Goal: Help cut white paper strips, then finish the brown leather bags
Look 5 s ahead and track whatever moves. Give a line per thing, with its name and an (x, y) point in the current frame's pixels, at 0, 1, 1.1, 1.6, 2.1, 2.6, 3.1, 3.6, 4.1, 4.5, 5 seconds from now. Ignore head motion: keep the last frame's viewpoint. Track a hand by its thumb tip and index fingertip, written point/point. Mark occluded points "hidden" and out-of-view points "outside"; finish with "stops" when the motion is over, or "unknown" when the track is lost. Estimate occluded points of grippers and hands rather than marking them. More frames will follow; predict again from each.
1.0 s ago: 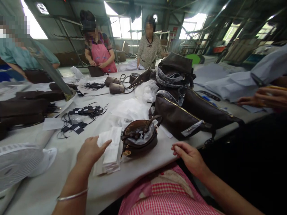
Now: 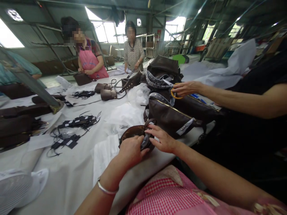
small brown leather zip bag: (137, 139) (150, 148) (151, 146) (150, 148) (150, 146) (153, 147) (155, 146) (154, 150) (151, 151) (153, 149) (155, 149)
left hand: (148, 149)/(145, 140) (167, 156)/(159, 139) (166, 155)/(159, 129) (158, 143)/(158, 137) (158, 143)/(164, 131) (160, 146)/(163, 139) (161, 145)/(160, 142) (160, 144)/(160, 138) (162, 143)/(160, 130) (160, 156)/(160, 139) (158, 151)/(158, 143)
right hand: (151, 141)/(145, 132) (176, 145)/(170, 137) (174, 147)/(169, 139) (168, 139)/(166, 140) (166, 140)/(164, 139) (166, 139)/(164, 139) (166, 135)/(164, 137) (169, 135)/(166, 139) (165, 135)/(164, 141) stops

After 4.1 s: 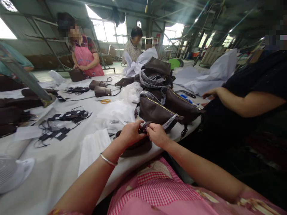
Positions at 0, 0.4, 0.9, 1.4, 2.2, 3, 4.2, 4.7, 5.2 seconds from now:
small brown leather zip bag: (137, 143) (138, 141) (140, 141) (142, 141) (139, 141) (135, 140) (140, 141) stops
left hand: (145, 134)/(144, 123) (141, 144)/(142, 130) (140, 140)/(141, 134) (142, 141)/(141, 133) (135, 131)/(137, 129) (130, 141)/(126, 138) (143, 146)/(136, 134) (138, 143)/(138, 136) (138, 141)/(133, 136)
right hand: (148, 127)/(147, 132) (147, 127)/(146, 131) (148, 126)/(148, 131) (146, 128)/(146, 134) (147, 130)/(144, 132) (144, 127)/(144, 132) (141, 134)/(144, 140) (143, 131)/(145, 137) (144, 131)/(145, 137)

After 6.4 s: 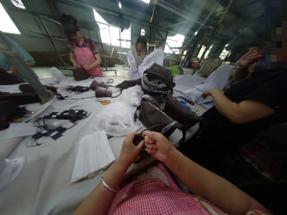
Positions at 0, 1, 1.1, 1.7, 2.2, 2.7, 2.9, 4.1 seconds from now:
small brown leather zip bag: (147, 139) (148, 140) (147, 139) (148, 138) (146, 142) (145, 142) (144, 143) (141, 147)
left hand: (142, 141)/(140, 136) (143, 142)/(140, 141) (142, 142)/(139, 142) (142, 143)/(141, 141) (141, 139)/(143, 137) (142, 139)/(142, 138) (143, 141)/(142, 141) (137, 148)/(135, 138)
right hand: (144, 135)/(147, 139) (140, 150)/(137, 142) (143, 147)/(138, 141) (141, 149)/(135, 144) (144, 141)/(147, 142) (145, 137)/(145, 140) (142, 138)/(144, 143) (144, 137)/(145, 137)

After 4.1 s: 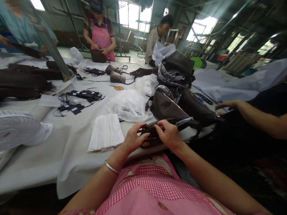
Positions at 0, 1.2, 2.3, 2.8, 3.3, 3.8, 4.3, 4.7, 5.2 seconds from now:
small brown leather zip bag: (153, 134) (157, 129) (157, 129) (159, 128) (159, 130) (156, 132) (155, 136) (155, 136) (157, 130)
left hand: (148, 135)/(148, 125) (148, 132)/(148, 129) (153, 133)/(152, 131) (152, 132)/(152, 129) (151, 130)/(152, 126) (152, 131)/(152, 127) (154, 137)/(153, 127) (144, 141)/(141, 126) (130, 125)/(131, 123)
right hand: (156, 126)/(157, 126) (154, 131)/(152, 125) (153, 132)/(147, 128) (145, 138)/(143, 130) (154, 139)/(153, 131) (154, 128)/(156, 133) (149, 131)/(154, 137) (158, 127)/(161, 131) (156, 147)/(153, 146)

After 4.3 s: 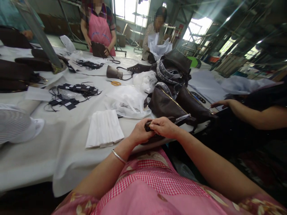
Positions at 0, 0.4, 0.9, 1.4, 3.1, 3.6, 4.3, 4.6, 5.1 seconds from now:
small brown leather zip bag: (155, 131) (155, 132) (157, 126) stops
black hang tag with string: hidden hidden hidden hidden hidden hidden (116, 119) (145, 158) (146, 146)
left hand: (155, 132)/(154, 123) (145, 136)/(142, 122) (131, 120)/(132, 119) (133, 104)/(132, 106) (86, 101)/(83, 99) unknown
right hand: (151, 126)/(156, 132) (160, 123)/(162, 127) (157, 143)/(153, 141) (153, 145)/(151, 149) unknown

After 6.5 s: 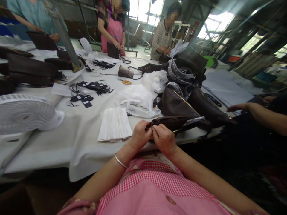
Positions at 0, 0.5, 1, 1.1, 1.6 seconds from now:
black hang tag with string: (151, 133) (152, 133) (151, 135) (152, 135) (155, 151)
left hand: (150, 128)/(153, 126) (152, 129)/(154, 126) (151, 130)/(153, 128) (151, 130)/(153, 129) (147, 124)/(146, 124)
right hand: (154, 129)/(152, 130) (156, 128)/(152, 129) (154, 132)/(151, 129) (155, 133)/(151, 129) (160, 136)/(157, 129)

